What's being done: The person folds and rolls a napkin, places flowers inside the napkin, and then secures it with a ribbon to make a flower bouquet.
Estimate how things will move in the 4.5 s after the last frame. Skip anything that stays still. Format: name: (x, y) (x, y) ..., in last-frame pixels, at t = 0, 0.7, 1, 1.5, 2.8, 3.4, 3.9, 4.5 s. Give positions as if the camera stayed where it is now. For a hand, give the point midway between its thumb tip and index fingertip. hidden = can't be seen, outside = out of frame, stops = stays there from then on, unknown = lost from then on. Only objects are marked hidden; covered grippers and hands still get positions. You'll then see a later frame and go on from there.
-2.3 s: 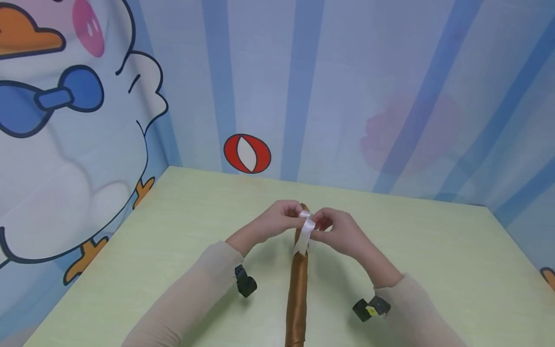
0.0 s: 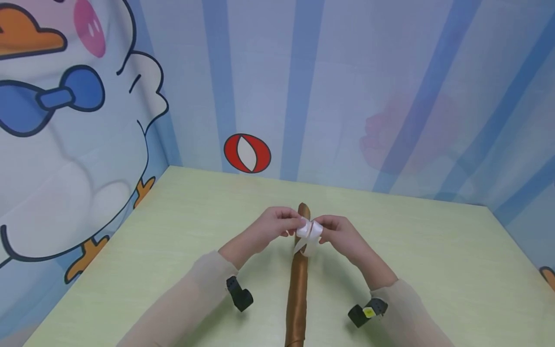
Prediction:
left hand: (302, 219) (300, 231) (301, 232) (304, 235) (300, 230) (301, 230) (298, 230) (294, 223)

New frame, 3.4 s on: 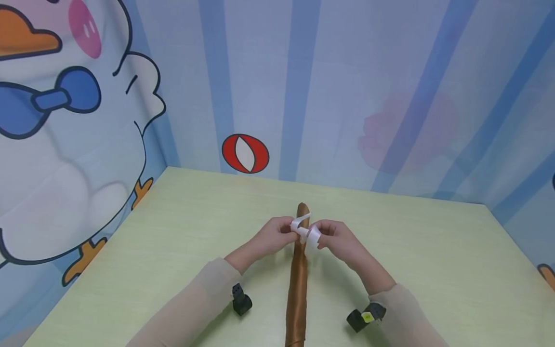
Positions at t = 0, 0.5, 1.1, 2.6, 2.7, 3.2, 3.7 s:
white satin ribbon: (304, 232) (305, 233) (308, 234) (299, 248) (298, 248) (298, 250) hidden
left hand: (299, 229) (297, 229) (293, 223) (253, 226) (251, 226) (246, 227) unknown
right hand: (308, 230) (310, 231) (313, 230) (339, 254) (339, 257) (340, 259) unknown

